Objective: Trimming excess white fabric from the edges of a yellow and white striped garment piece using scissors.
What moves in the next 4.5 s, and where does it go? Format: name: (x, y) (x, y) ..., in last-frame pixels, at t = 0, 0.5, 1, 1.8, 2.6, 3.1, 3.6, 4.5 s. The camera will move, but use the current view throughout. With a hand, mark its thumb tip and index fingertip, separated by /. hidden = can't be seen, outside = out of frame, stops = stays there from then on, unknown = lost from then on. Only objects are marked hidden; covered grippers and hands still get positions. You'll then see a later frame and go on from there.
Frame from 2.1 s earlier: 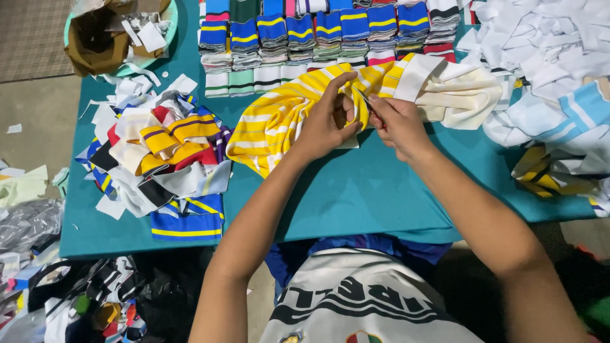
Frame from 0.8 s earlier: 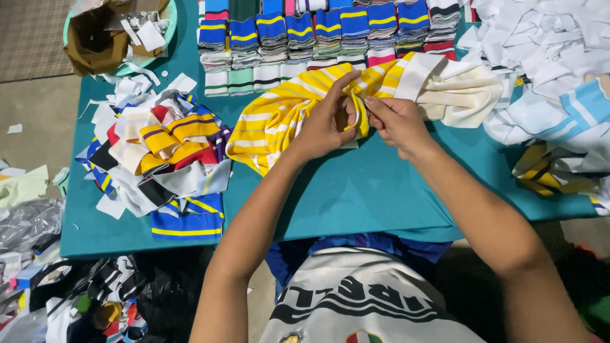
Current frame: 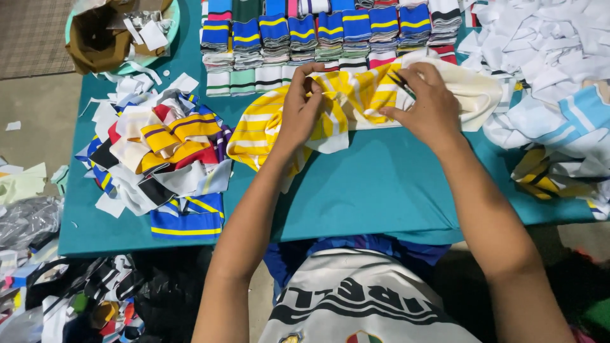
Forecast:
yellow and white striped fabric: (355, 100) (348, 99) (351, 99) (347, 110) (343, 127) (346, 122) stops
small red-handled thread snips: (404, 86) (431, 77) (438, 69) (466, 87) (398, 106) (388, 116) (391, 123) (385, 138)
left hand: (316, 87)/(324, 69) (282, 121)/(288, 99) (272, 127)/(289, 102) (263, 156)/(277, 134) (311, 104)/(304, 101) (310, 120)/(310, 118) (327, 127)/(325, 114) (341, 117)/(318, 89)
right hand: (379, 111)/(398, 72) (402, 109)/(418, 82) (427, 97)/(421, 67) (475, 90)/(470, 76) (398, 114)/(392, 104) (382, 125)/(375, 111) (389, 138)/(382, 110) (386, 125)/(380, 160)

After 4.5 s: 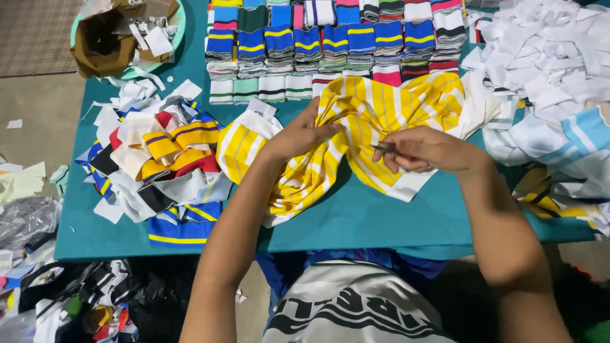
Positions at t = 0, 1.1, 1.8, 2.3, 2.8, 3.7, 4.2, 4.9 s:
small red-handled thread snips: (391, 150) (370, 145) (395, 126) (394, 147) (371, 146) (365, 139) stops
left hand: (347, 127)/(324, 97) (353, 144)/(336, 96) (349, 136)/(343, 105) (340, 127)/(333, 100) (351, 129)/(344, 104) (354, 136)/(345, 96) (349, 134)/(339, 96) (346, 135)/(338, 96)
right hand: (393, 137)/(385, 171) (370, 132)/(374, 158) (398, 118)/(409, 143) (395, 130)/(400, 162) (375, 135)/(377, 166) (367, 127)/(367, 155) (370, 128)/(370, 155) (365, 133)/(367, 159)

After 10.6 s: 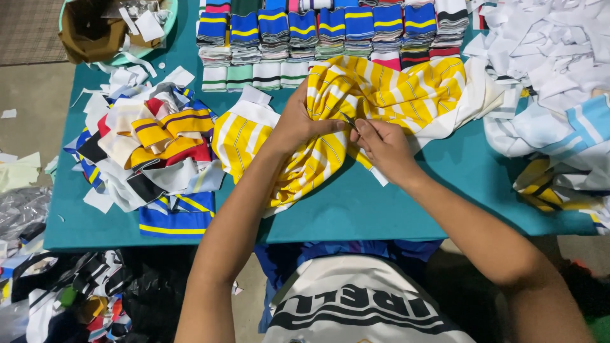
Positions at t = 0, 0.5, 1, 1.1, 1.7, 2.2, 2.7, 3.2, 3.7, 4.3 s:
left hand: (343, 126)/(333, 80) (348, 132)/(341, 83) (339, 118)/(330, 79) (336, 111)/(329, 78) (339, 126)/(332, 80) (345, 130)/(337, 83) (340, 122)/(332, 81) (339, 118)/(329, 78) (347, 128)/(339, 82) (347, 131)/(340, 82)

